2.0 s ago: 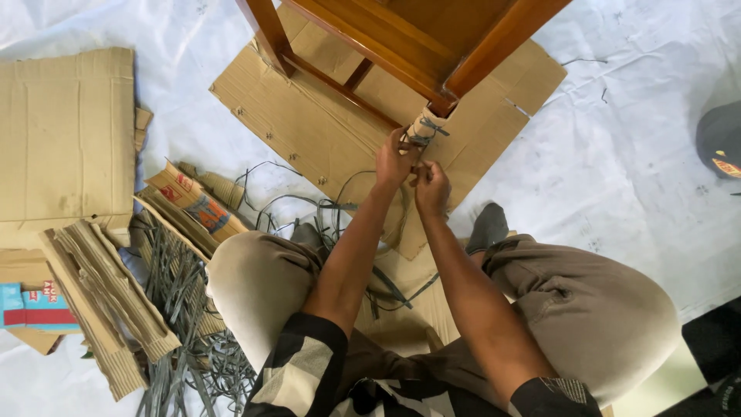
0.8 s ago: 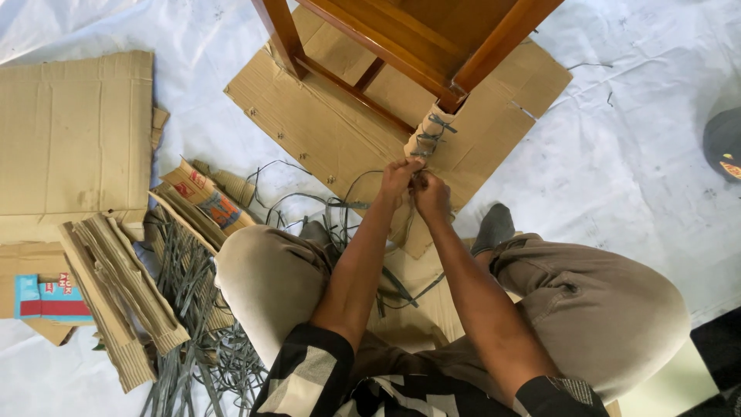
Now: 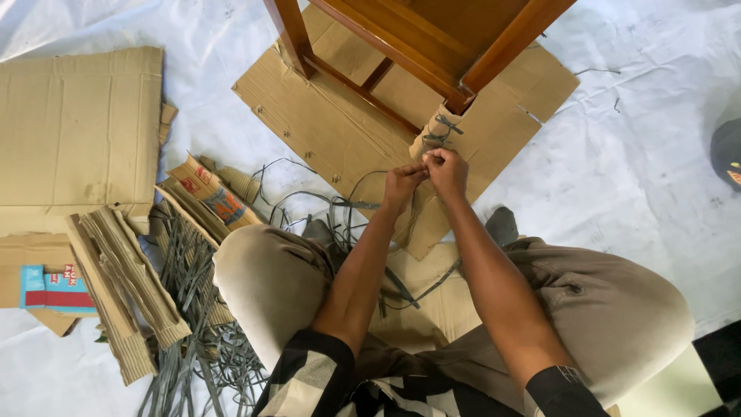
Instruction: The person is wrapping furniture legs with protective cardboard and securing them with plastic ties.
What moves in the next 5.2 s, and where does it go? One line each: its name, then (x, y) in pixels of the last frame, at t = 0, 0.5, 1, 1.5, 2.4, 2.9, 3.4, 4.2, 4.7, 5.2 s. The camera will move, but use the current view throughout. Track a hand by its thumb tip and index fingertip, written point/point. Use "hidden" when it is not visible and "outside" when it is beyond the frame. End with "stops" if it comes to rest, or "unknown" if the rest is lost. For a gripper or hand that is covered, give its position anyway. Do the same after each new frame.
left hand: (427, 174)/(427, 167) (424, 166)/(421, 168) (409, 144)/(411, 150) (419, 154)/(415, 153) (421, 152)/(423, 159) (422, 159)/(425, 149) (421, 157)/(418, 160) (407, 147)/(402, 152) (402, 148)/(399, 153) (427, 175)/(430, 173)
right hand: (424, 158)/(428, 155) (430, 160)/(427, 155) (427, 159)/(428, 157) (428, 157)/(430, 157) (431, 155)/(433, 153) (432, 157)/(429, 153) (433, 161)/(433, 154) (453, 149)/(453, 147) (451, 153)/(448, 150) (434, 160)/(434, 152)

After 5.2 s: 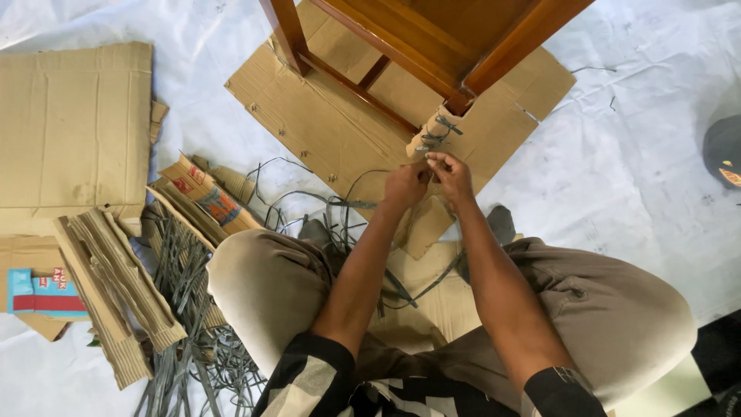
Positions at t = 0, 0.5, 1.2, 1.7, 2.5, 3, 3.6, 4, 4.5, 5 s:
left hand: (422, 178)/(425, 175) (418, 150)/(416, 153) (424, 148)/(421, 149) (422, 156)/(420, 155) (414, 132)/(410, 133) (417, 134)/(415, 132) (420, 142)/(418, 137) (417, 157)/(423, 140) stops
right hand: (429, 162)/(429, 154) (422, 163)/(426, 158) (430, 160)/(426, 161) (427, 160)/(426, 153) (437, 161)/(436, 160) (427, 166)/(427, 166) (423, 168)/(422, 166) (424, 171)/(418, 167) (433, 158)/(427, 157) (431, 145)/(430, 149)

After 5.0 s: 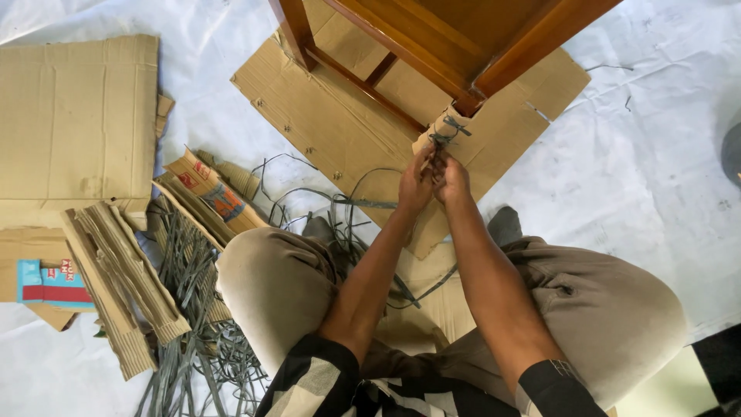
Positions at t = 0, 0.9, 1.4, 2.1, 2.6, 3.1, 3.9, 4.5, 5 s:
grey plastic tie: (438, 141) (439, 142) (435, 144) (435, 147) (447, 154) stops
left hand: (428, 169)/(433, 146) (434, 151)/(430, 147) (432, 153)/(430, 152) (428, 183)/(435, 156) (415, 206)/(425, 187) (354, 232)/(355, 225) (342, 258)/(342, 247) (335, 259)/(334, 249) (315, 274)/(309, 264)
right hand: (441, 151)/(439, 154) (435, 168)/(431, 172) (434, 171)/(432, 173) (429, 200)/(427, 200) (424, 231)/(426, 231) (404, 246)/(402, 241) (379, 249)/(382, 245) (366, 252)/(367, 245) (364, 317)/(357, 306)

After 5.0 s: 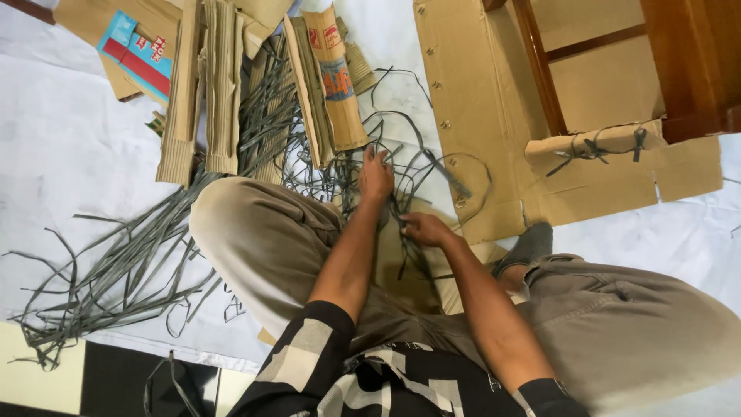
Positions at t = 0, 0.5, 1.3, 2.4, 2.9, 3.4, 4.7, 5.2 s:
thin grey plastic tie: (380, 156) (390, 151) (484, 180) (619, 152) (605, 146) (601, 135) (585, 168) (596, 168)
left hand: (387, 168)/(387, 155) (387, 153)/(389, 142) (478, 180)/(472, 175) (566, 150)/(568, 144) (578, 141)/(587, 120) (588, 147)/(600, 123) (578, 168)/(575, 166) (586, 179)/(579, 176)
right hand: (406, 231)/(402, 219) (415, 229)/(412, 222) (501, 163)/(493, 160) (649, 181)/(643, 186) (636, 153)/(633, 154) (684, 152)/(687, 148) (594, 176)/(591, 182) (589, 186)/(578, 189)

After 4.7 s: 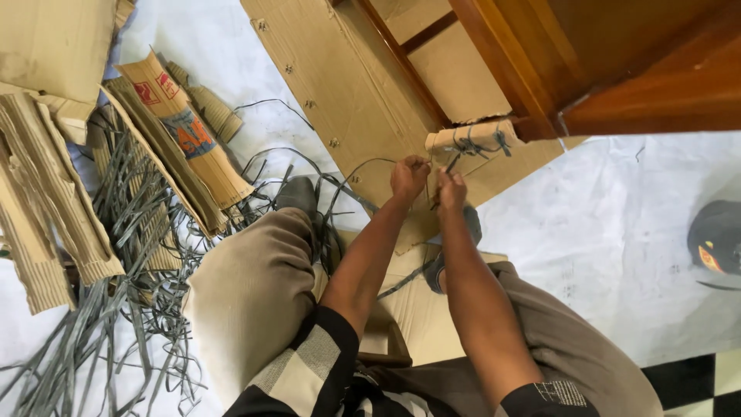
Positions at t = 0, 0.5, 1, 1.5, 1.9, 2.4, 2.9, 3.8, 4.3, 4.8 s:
left hand: (427, 168)/(425, 166) (439, 174)/(433, 172) (430, 180)/(425, 177) (429, 182)/(428, 176) (426, 160)/(426, 156) (427, 153)/(431, 159) (421, 169)/(431, 158) (407, 150)/(406, 150) (410, 163)/(409, 164) (429, 178)/(426, 178)
right hand: (445, 168)/(445, 175) (436, 187)/(430, 192) (440, 189)/(440, 185) (434, 166)/(435, 160) (435, 167)/(433, 162) (437, 164)/(436, 165) (435, 166)/(435, 165) (457, 162)/(458, 160) (450, 169)/(453, 168) (423, 186)/(423, 187)

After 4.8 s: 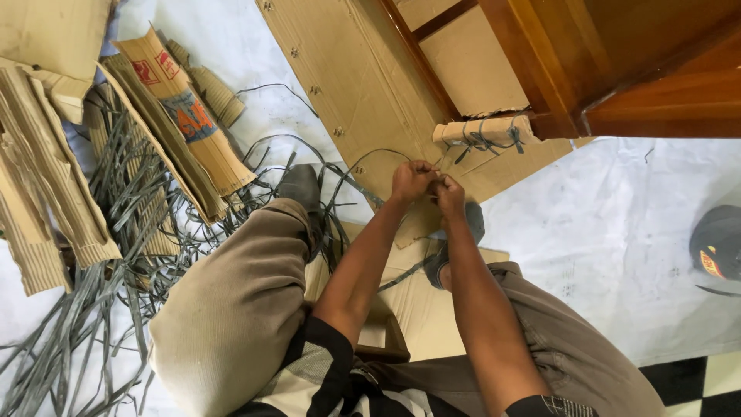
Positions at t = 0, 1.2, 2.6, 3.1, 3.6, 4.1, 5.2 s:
thin grey plastic tie: (440, 160) (437, 145) stops
left hand: (438, 173)/(435, 173) (421, 144)/(426, 142) (433, 162)/(436, 157) (435, 160)/(434, 156) (443, 154)/(441, 149) (438, 154)/(436, 154) (436, 151)/(435, 152)
right hand: (431, 181)/(431, 182) (441, 159)/(441, 154) (442, 163)/(440, 157) (442, 160)/(440, 155) (444, 161)/(442, 155) (441, 165)/(441, 158) (445, 156)/(451, 154)

